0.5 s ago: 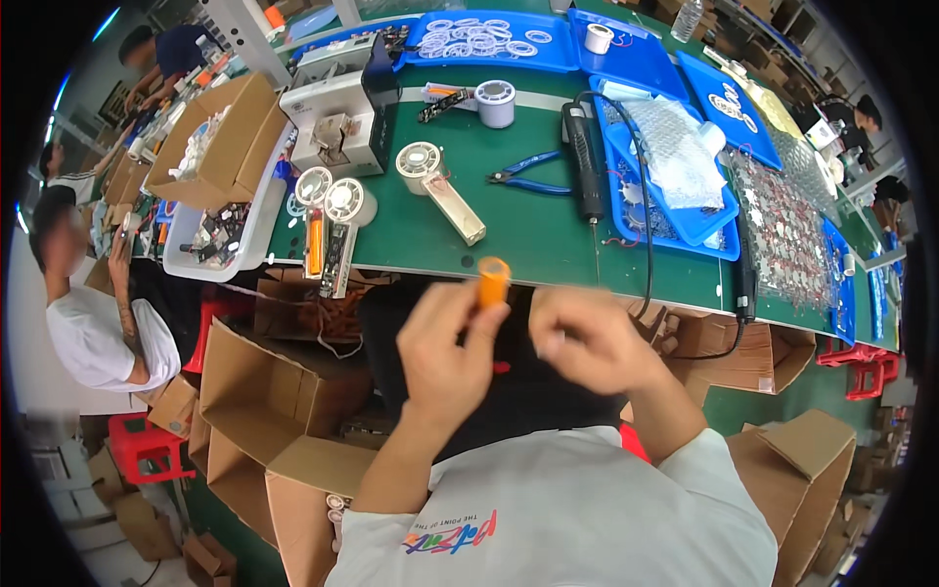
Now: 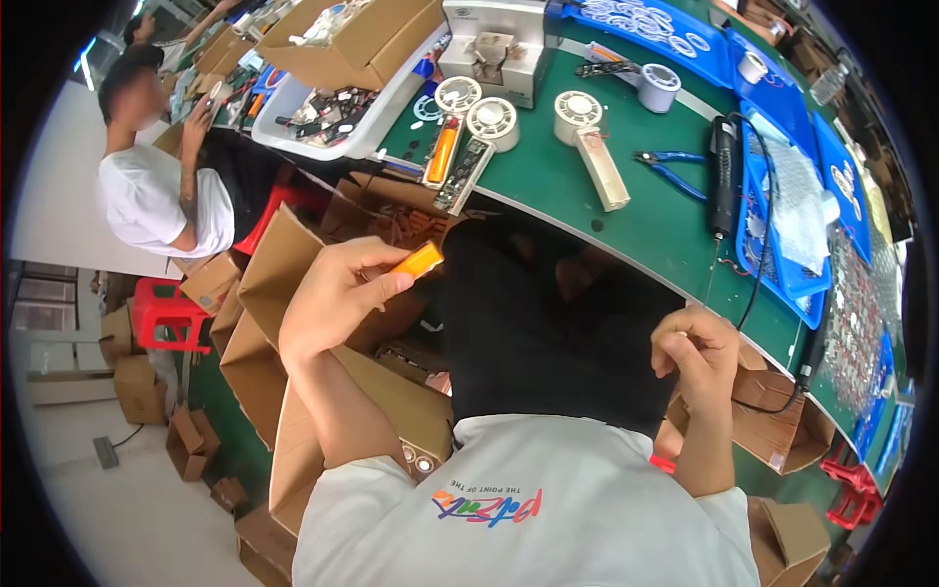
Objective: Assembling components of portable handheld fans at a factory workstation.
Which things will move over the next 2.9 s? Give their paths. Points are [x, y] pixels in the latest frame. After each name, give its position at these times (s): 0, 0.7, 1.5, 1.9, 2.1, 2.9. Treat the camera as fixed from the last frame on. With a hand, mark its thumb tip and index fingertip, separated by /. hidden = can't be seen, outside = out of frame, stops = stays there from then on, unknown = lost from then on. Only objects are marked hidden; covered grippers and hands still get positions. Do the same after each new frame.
left hand: [404, 276]/[413, 267] [408, 257]/[397, 252] [666, 267]/[672, 260] [398, 41]/[396, 25] outside [579, 88]/[556, 93]
right hand: [663, 341]/[659, 350] [619, 330]/[618, 326] [731, 299]/[729, 299] [680, 301]/[674, 297] [655, 344]/[652, 337] [660, 324]/[656, 322]

